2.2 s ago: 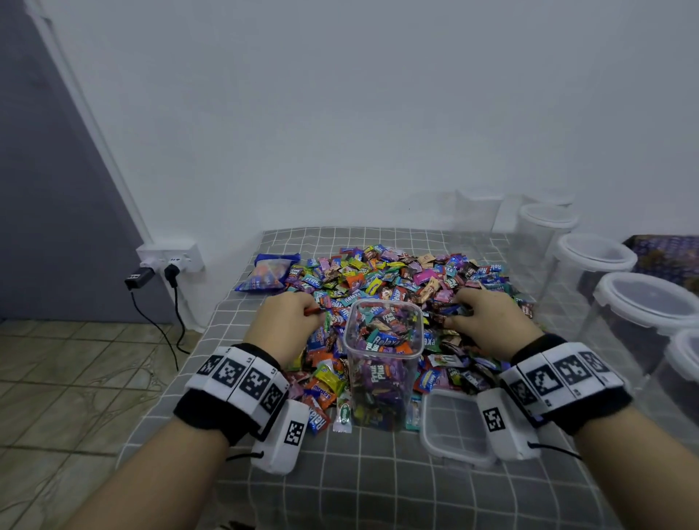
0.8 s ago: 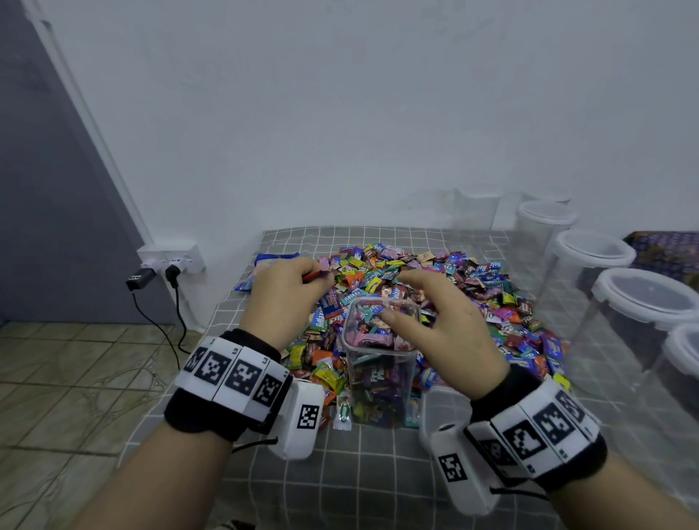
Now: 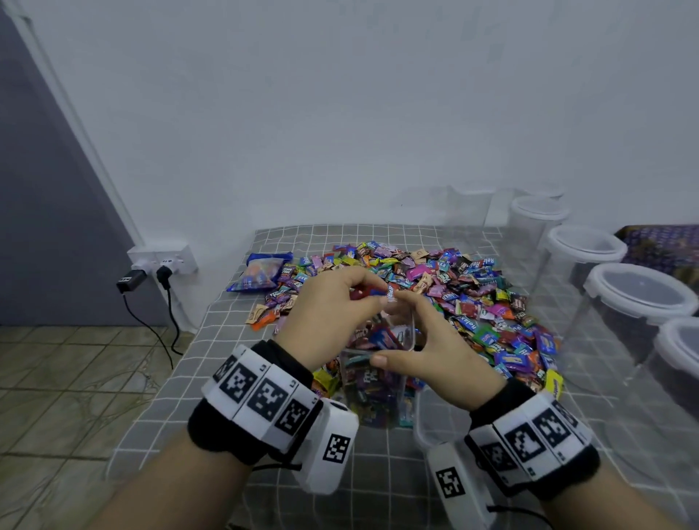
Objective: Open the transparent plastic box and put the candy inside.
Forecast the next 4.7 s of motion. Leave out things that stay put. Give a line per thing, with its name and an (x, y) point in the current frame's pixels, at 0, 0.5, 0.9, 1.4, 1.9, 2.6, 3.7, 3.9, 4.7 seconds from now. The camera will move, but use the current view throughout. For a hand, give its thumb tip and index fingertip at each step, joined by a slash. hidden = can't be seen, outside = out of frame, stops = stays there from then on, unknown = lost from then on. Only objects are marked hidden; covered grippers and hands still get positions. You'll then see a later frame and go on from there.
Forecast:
handful of candies with red and blue wrappers: (371, 295) (372, 329) (372, 329) (372, 329) (372, 329) (372, 329) hidden hidden hidden
handful of candies with an orange wrapper: hidden hidden hidden hidden (312, 352) (322, 322) (332, 271) (339, 264) (388, 331)
left hand: (388, 295)/(393, 288) (343, 269)/(345, 249) (319, 343)/(305, 304) (317, 397)/(320, 335) (306, 352)/(308, 340) (316, 331)/(309, 335) (331, 283)/(334, 283) (340, 276)/(344, 275) (353, 273)/(364, 264)
right hand: (372, 359)/(386, 288) (371, 350)/(387, 289) (422, 330)/(412, 308) (406, 383)/(390, 338) (417, 353)/(401, 342) (422, 334)/(404, 317) (373, 324)/(371, 262) (368, 367)/(383, 278) (383, 374)/(382, 305)

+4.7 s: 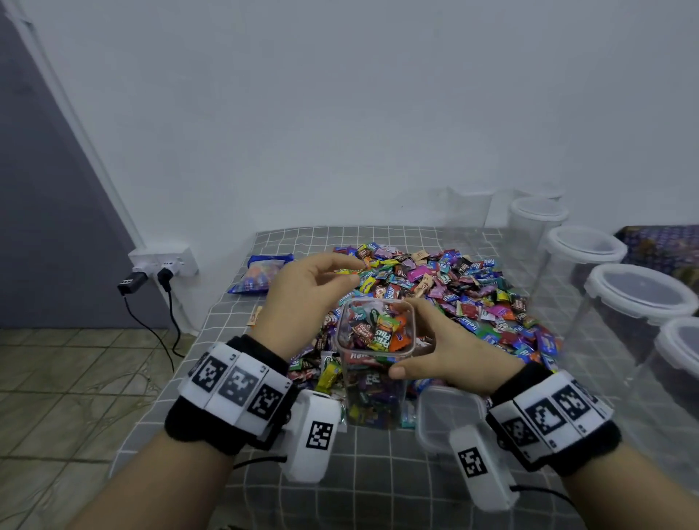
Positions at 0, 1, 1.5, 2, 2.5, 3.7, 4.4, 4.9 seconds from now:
handful of candies with a blue Relaxa wrapper: hidden hidden hidden (302, 318) (307, 294) (353, 274) (386, 344) (386, 344)
handful of mixed wrapped candies: hidden hidden hidden (422, 321) (420, 271) (369, 323) hidden hidden
left hand: (355, 275)/(366, 265) (318, 363)/(319, 318) (313, 343)/(302, 337) (306, 327)/(295, 331) (324, 300)/(303, 306) (380, 281)/(375, 276) (393, 310)/(401, 309) (343, 277)/(352, 281)
right hand: (385, 375)/(383, 306) (410, 373)/(400, 335) (412, 340)/(408, 333) (415, 326)/(412, 328) (418, 272)/(414, 274) (383, 361)/(382, 296) (384, 363)/(384, 298) (424, 279)/(417, 274)

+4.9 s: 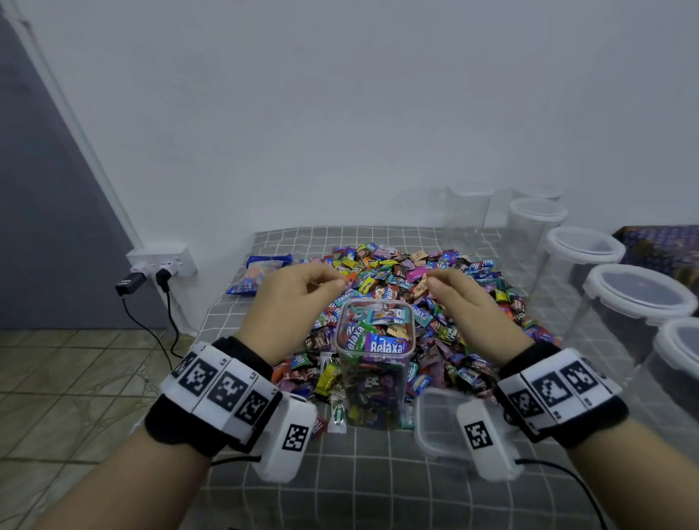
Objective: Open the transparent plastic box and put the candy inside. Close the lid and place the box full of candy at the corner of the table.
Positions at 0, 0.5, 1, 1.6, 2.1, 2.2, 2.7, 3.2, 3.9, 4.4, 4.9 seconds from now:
handful of candies with a green wrapper: hidden hidden hidden (305, 328) (299, 294) (303, 291) (295, 293) (350, 296) (383, 330) hidden hidden
handful of candies with a pale pink wrapper: hidden hidden hidden (427, 334) (398, 282) (378, 296) (363, 328) (363, 328) hidden hidden hidden
left hand: (342, 278)/(351, 282) (317, 382)/(307, 316) (312, 358)/(320, 341) (299, 331)/(304, 337) (310, 292)/(319, 294) (314, 289)/(323, 290) (307, 291)/(318, 293) (361, 289)/(372, 291) (400, 323)/(397, 321) (376, 324)/(368, 284) (389, 349)/(351, 283)
right hand: (423, 280)/(417, 275) (422, 381)/(403, 324) (423, 349)/(413, 344) (436, 331)/(434, 339) (401, 274)/(388, 276) (388, 285)/(370, 290) (401, 313)/(382, 271) (381, 368)/(384, 293) (378, 371)/(385, 295) (422, 348)/(431, 309) (437, 357)/(447, 328)

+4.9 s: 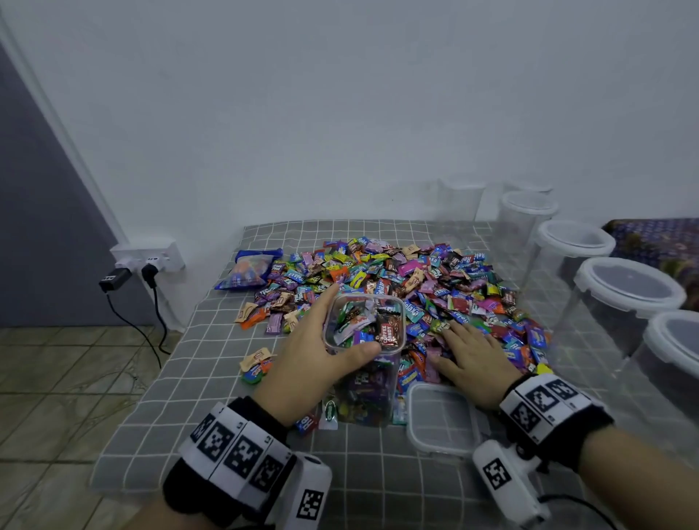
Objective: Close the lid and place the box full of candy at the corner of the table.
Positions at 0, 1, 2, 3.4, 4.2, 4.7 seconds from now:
clear square plastic box: (366, 362) (318, 226) (302, 217) hidden (301, 214) (301, 214)
clear square plastic box: (459, 210) (459, 210) (459, 210) (459, 210) (436, 199) (417, 224)
square clip-on plastic lid: (462, 182) (462, 182) (462, 182) (462, 182) (432, 165) (406, 179)
left hand: (381, 346)/(342, 277) (324, 205)/(294, 191) (302, 205)/(277, 198) (468, 199)/(425, 174) (448, 180)/(419, 180) (422, 206)/(409, 190)

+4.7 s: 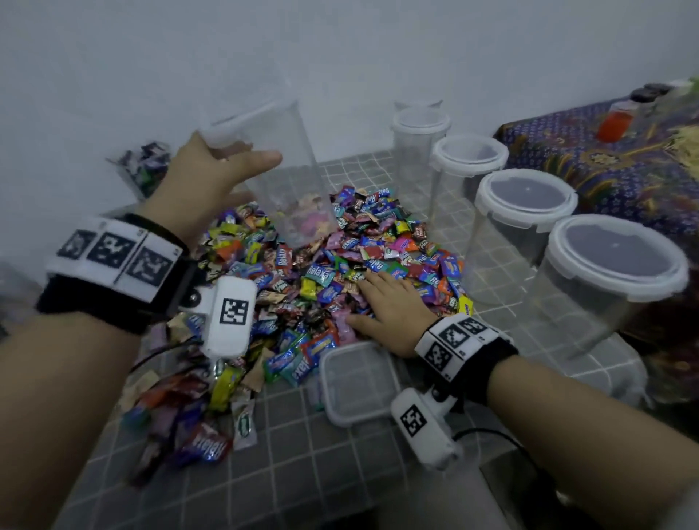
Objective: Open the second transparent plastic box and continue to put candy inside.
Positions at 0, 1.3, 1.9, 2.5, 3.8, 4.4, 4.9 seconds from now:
clear square plastic box: (278, 177) (262, 388) (268, 379) (268, 373) (251, 381) (245, 381) (252, 373)
square clip-on plastic lid: (249, 114) (227, 353) (238, 340) (236, 335) (204, 350) (194, 356) (26, 366)
left hand: (281, 149)/(268, 130) (237, 436)/(196, 310) (203, 315)/(217, 338) (216, 317)/(219, 322) (168, 325)/(200, 334) (232, 431)/(187, 277) (79, 372)/(28, 358)
right hand: (345, 314)/(357, 276) (325, 295)/(340, 259) (239, 296)/(266, 289) (234, 301)/(235, 307) (166, 368)/(204, 287) (172, 366)/(186, 246) (222, 405)/(217, 276)

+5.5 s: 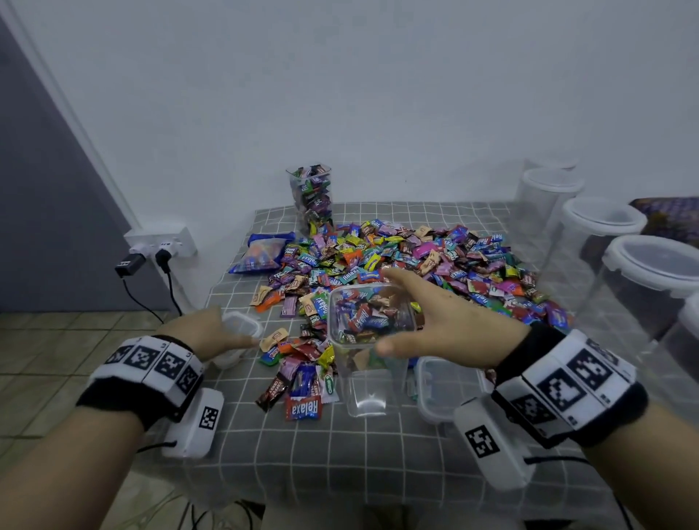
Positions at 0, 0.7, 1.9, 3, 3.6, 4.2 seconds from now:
handful of candies with a red Relaxa wrapper: hidden hidden (339, 259) (355, 263) (342, 270) (378, 301)
handful of mixed wrapped candies: hidden hidden (437, 251) (393, 239) (372, 289) (386, 377)
left hand: (260, 338)/(222, 311) (331, 275)/(296, 254) (339, 255)/(340, 260) (343, 251)/(348, 253) (353, 248)/(360, 252) (400, 305)/(406, 302)
right hand: (371, 344)/(373, 265) (447, 259)/(475, 239) (434, 264)/(437, 263) (384, 260)/(374, 259) (357, 309)/(342, 274) (373, 353)/(378, 283)

